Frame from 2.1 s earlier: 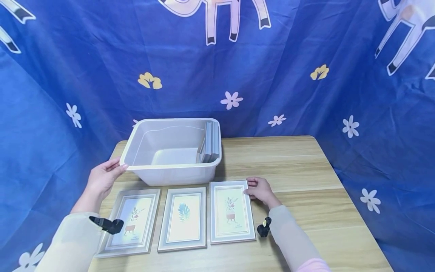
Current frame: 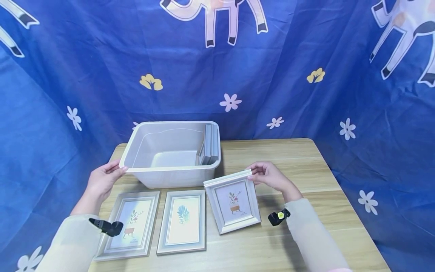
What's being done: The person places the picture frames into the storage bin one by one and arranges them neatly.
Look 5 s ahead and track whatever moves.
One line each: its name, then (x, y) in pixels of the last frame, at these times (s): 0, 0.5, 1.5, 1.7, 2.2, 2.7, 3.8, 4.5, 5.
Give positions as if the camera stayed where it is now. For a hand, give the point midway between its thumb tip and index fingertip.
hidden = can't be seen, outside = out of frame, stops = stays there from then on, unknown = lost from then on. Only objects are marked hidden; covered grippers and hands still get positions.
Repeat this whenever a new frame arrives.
white picture frame with potted plant print: (233, 202) (221, 190) (182, 138) (177, 130) (173, 122) (178, 127) (187, 139) (194, 141) (197, 142)
right hand: (236, 175) (231, 161) (205, 128) (200, 125) (189, 122) (182, 131) (180, 147) (181, 152) (182, 154)

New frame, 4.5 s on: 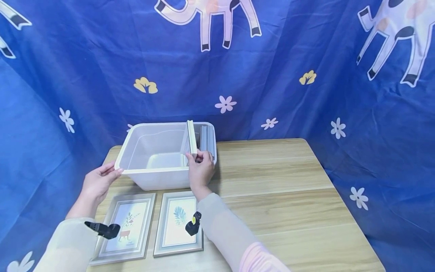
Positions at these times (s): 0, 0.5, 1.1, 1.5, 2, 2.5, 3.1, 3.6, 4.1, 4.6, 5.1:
right hand: (179, 153) (180, 155) (182, 158) (183, 158) (183, 157) (182, 156) (191, 147) (200, 142) (206, 146) (205, 152) (203, 155)

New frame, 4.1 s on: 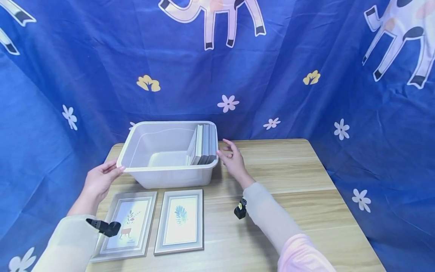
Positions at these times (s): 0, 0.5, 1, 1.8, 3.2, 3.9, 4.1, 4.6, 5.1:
left hand: (108, 164) (108, 164) (108, 164) (108, 164) (92, 169) (108, 184) (112, 186) (122, 189) (127, 191)
right hand: (209, 145) (207, 151) (205, 154) stops

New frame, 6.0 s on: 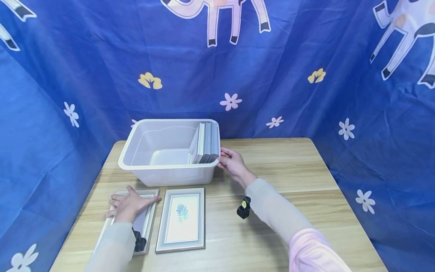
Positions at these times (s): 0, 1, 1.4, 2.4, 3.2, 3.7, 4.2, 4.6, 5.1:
white picture frame with potted plant print: (135, 222) (132, 224) (130, 221) (128, 193) (98, 163) (92, 138) (123, 122) (148, 121) (166, 130)
left hand: (130, 191) (133, 193) (132, 190) (120, 183) (92, 156) (89, 137) (124, 128) (146, 130) (162, 138)

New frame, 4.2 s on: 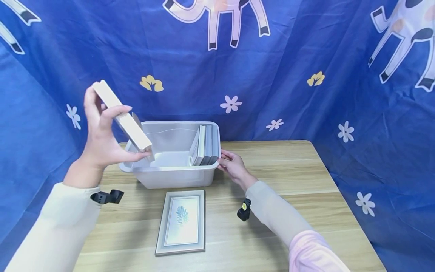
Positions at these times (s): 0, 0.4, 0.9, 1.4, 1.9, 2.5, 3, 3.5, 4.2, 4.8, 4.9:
white picture frame with potted plant print: (126, 123) (150, 122) (167, 132) (174, 139) (179, 142) (186, 144) (189, 144) (191, 144) stops
left hand: (126, 129) (148, 131) (163, 139) (167, 145) (172, 150) (178, 150) (180, 151) (181, 151) (182, 153) (184, 152) (184, 150)

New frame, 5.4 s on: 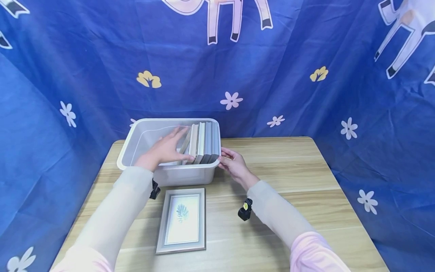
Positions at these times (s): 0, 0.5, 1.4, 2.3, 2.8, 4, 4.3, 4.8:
left hand: (179, 141) (165, 137) (139, 163) (156, 186) (171, 189) (179, 192) (178, 194) (182, 192)

